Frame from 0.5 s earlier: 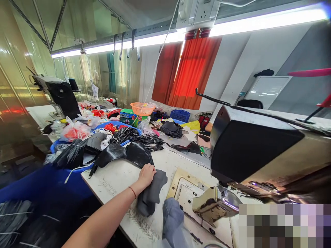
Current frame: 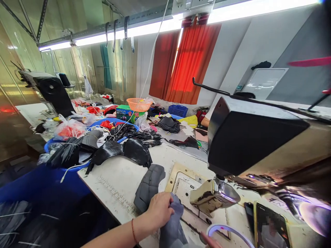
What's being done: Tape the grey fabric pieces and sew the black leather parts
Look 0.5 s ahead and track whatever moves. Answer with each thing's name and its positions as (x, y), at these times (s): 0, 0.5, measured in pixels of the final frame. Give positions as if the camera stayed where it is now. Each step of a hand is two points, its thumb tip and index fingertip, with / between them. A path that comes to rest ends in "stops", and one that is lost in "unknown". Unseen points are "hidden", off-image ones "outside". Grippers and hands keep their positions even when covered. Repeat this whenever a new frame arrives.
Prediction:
grey fabric piece: (172, 226) (187, 244)
left hand: (173, 214)/(174, 206) (189, 227)/(196, 229)

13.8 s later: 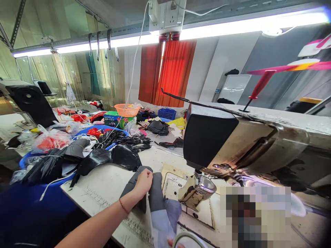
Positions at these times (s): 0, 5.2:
left hand: (151, 174)/(153, 177) (145, 170)/(147, 171)

